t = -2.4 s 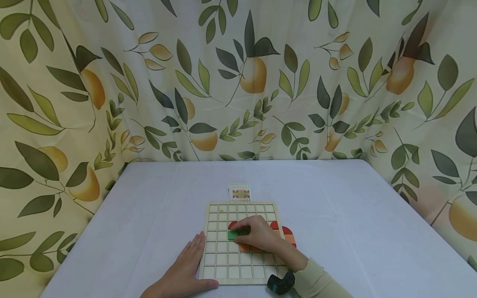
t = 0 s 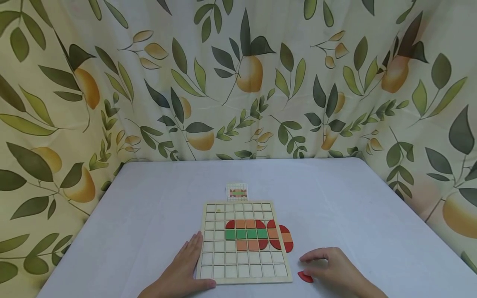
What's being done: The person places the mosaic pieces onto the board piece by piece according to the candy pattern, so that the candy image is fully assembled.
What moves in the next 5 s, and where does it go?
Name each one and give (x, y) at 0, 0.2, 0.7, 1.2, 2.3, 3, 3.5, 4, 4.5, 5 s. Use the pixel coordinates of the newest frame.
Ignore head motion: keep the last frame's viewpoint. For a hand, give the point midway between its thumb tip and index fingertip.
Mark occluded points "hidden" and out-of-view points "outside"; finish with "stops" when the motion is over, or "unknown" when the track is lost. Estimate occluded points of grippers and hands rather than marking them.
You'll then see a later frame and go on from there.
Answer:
red quarter-circle mosaic piece: (305, 276) (304, 275) (304, 276) (303, 273) (270, 255) (248, 247) (238, 246) (230, 246) stops
right hand: (308, 266) (312, 273) (312, 275) (310, 272) (279, 255) (256, 248) (245, 246) (238, 246) stops

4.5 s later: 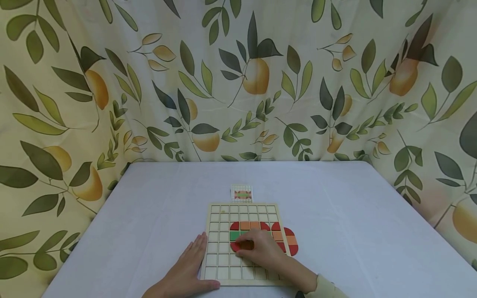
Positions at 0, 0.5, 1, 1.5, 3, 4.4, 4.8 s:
right hand: (243, 248) (243, 247) (243, 246) (243, 247) (265, 241) (292, 227) (294, 225)

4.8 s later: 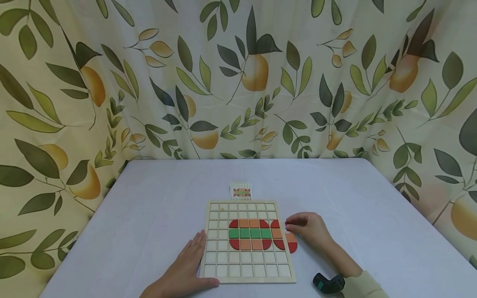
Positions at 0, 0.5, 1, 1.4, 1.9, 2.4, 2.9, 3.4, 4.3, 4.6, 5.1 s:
red quarter-circle mosaic piece: (289, 227) (289, 225) (290, 225) (290, 224) (279, 219) (262, 216) (251, 215) (240, 217) (225, 221) stops
right hand: (293, 223) (295, 223) (295, 224) (294, 223) (283, 217) (266, 216) (256, 215) (245, 217) (229, 222) stops

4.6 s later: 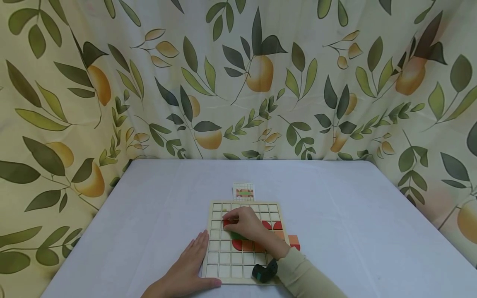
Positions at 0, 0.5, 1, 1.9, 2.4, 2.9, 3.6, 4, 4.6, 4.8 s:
right hand: (231, 223) (230, 223) (230, 223) (250, 224) (266, 228) (277, 229) (294, 229) (296, 234) (300, 235) (301, 235)

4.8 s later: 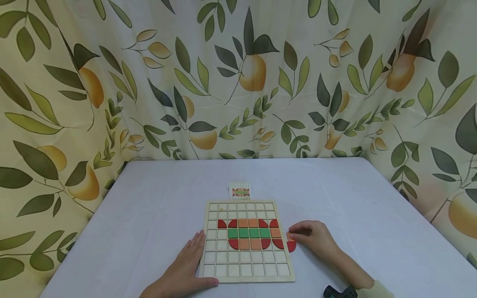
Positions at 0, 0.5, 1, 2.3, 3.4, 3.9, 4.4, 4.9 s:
orange square mosaic piece: (291, 236) (295, 236) (296, 236) (275, 228) (243, 224) (233, 227) (225, 232) (224, 233)
right hand: (297, 232) (300, 231) (302, 236) (281, 227) (249, 224) (240, 226) (231, 232) (230, 234)

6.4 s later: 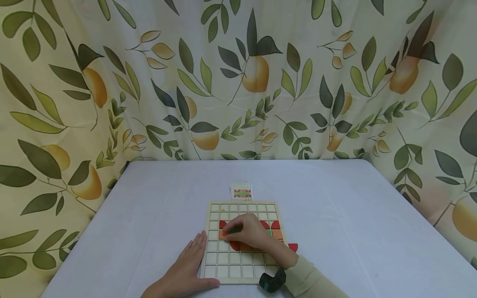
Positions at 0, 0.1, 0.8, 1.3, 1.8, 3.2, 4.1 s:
right hand: (232, 235) (235, 235) (261, 235) (276, 237) (289, 240) (300, 248) (294, 243)

